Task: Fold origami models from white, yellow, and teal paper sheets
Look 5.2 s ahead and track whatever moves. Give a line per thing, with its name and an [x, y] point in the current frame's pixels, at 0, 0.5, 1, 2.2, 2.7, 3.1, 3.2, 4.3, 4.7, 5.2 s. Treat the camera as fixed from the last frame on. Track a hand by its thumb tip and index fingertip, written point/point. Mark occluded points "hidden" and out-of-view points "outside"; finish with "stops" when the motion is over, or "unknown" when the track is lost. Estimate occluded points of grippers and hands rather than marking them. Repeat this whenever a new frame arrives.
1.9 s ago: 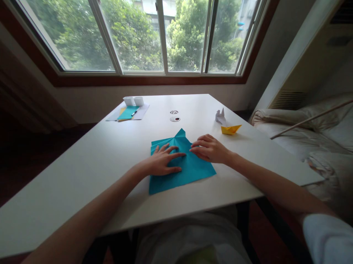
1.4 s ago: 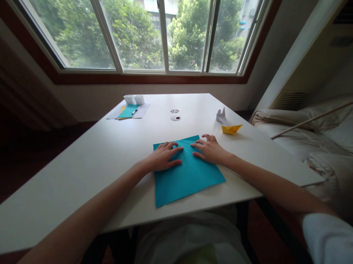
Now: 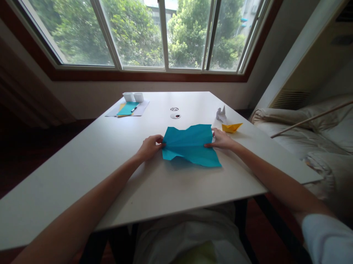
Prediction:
teal paper sheet: [189, 146] [189, 150] [190, 157] [187, 156] [187, 154] [187, 155] [187, 155] [180, 158] [183, 163] [183, 163]
left hand: [165, 144]/[164, 144] [164, 145]/[167, 145] [160, 148]/[168, 151] [172, 166]/[170, 145] [169, 163]/[167, 142] [165, 157]/[166, 142] [163, 145]/[164, 137] [182, 159]/[181, 144] [182, 167]/[186, 150] [179, 155]/[177, 140]

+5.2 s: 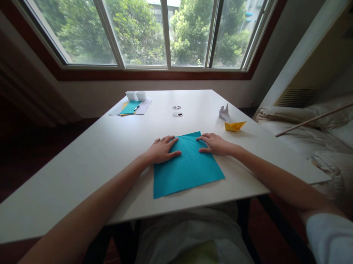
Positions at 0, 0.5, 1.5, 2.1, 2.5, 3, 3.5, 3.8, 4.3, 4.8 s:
teal paper sheet: [185, 161] [185, 163] [185, 166] [184, 166] [185, 165] [185, 166] [185, 164] [197, 159] [186, 141] [184, 140]
right hand: [199, 151]/[196, 140] [202, 152]/[202, 138] [204, 151]/[193, 153] [194, 144]/[191, 137] [181, 138]/[180, 130] [201, 148]/[197, 137] [199, 149]/[193, 151] [193, 149]/[192, 146] [205, 142]/[195, 142] [208, 146]/[197, 139]

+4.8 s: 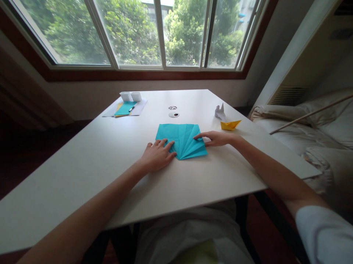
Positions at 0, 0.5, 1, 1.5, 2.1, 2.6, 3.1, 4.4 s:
teal paper sheet: [180, 140] [179, 140] [179, 139] [179, 138] [179, 139] [188, 139] [193, 162] [184, 169]
left hand: [176, 153]/[174, 142] [182, 157]/[176, 143] [182, 157]/[176, 143] [185, 157]/[176, 144] [185, 158]/[176, 143] [171, 150]/[176, 148] [176, 154]/[178, 145] [171, 154]/[182, 149]
right hand: [204, 146]/[194, 139] [192, 139]/[193, 135] [191, 144]/[185, 144] [184, 152]/[186, 144] [194, 140]/[191, 134] [193, 153]/[189, 152] [186, 159]/[180, 157] [193, 156]/[187, 155]

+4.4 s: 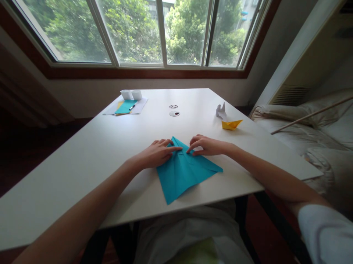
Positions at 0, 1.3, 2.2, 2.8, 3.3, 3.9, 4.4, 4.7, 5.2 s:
teal paper sheet: [184, 169] [183, 169] [185, 143] [180, 141] [183, 142] [184, 141] stops
left hand: [172, 153]/[183, 148] [171, 153]/[182, 149] [174, 150]/[177, 151] [185, 157]/[182, 150] [187, 159]/[188, 154] [188, 166]/[191, 154] [191, 175]/[192, 160] [191, 176]/[193, 159] [182, 159]/[178, 158]
right hand: [194, 156]/[187, 154] [213, 170]/[207, 154] [189, 147]/[185, 143] [202, 142]/[189, 141] [197, 145]/[191, 137] [192, 150]/[187, 145] [189, 139]/[190, 131] [192, 127]/[194, 121] [193, 139]/[186, 139]

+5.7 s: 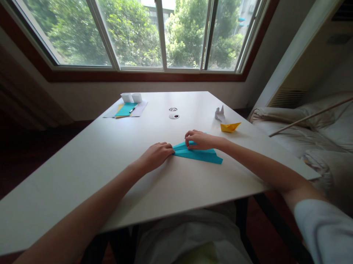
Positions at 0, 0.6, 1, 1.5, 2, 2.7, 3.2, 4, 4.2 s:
teal paper sheet: [197, 153] [193, 144] [188, 145] [196, 138] [191, 140] [191, 147] [187, 144] stops
left hand: [171, 153]/[175, 156] [170, 152]/[172, 156] [165, 149]/[171, 149] [178, 162]/[175, 149] [176, 162]/[174, 150] [170, 151]/[173, 153] [173, 152]/[175, 152] [168, 158]/[175, 153] [168, 159]/[175, 154]
right hand: [189, 149]/[187, 148] [186, 143]/[182, 137] [190, 146]/[186, 147] [180, 155]/[175, 142] [195, 143]/[193, 134] [196, 142]/[191, 137] [185, 159]/[178, 146] [182, 159]/[177, 145] [186, 152]/[182, 139]

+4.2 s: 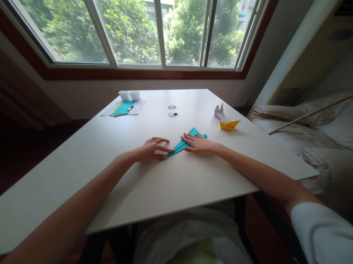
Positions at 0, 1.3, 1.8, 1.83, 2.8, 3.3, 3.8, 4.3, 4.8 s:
teal paper sheet: [184, 143] [190, 138] [184, 139] [184, 139] [178, 139] [183, 136] [185, 136] [188, 138] [188, 140]
left hand: [166, 157]/[173, 152] [165, 143]/[169, 142] [171, 152]/[168, 155] [172, 151]/[168, 155] [172, 151]/[168, 151] [166, 157]/[171, 158] [167, 160]/[173, 156] [164, 164]/[171, 162] [163, 161]/[164, 160]
right hand: [184, 150]/[181, 137] [200, 145]/[194, 133] [198, 131]/[197, 124] [197, 131]/[197, 124] [184, 147]/[179, 141] [188, 143]/[182, 138] [183, 146]/[179, 142] [184, 154]/[179, 138] [195, 141]/[192, 132]

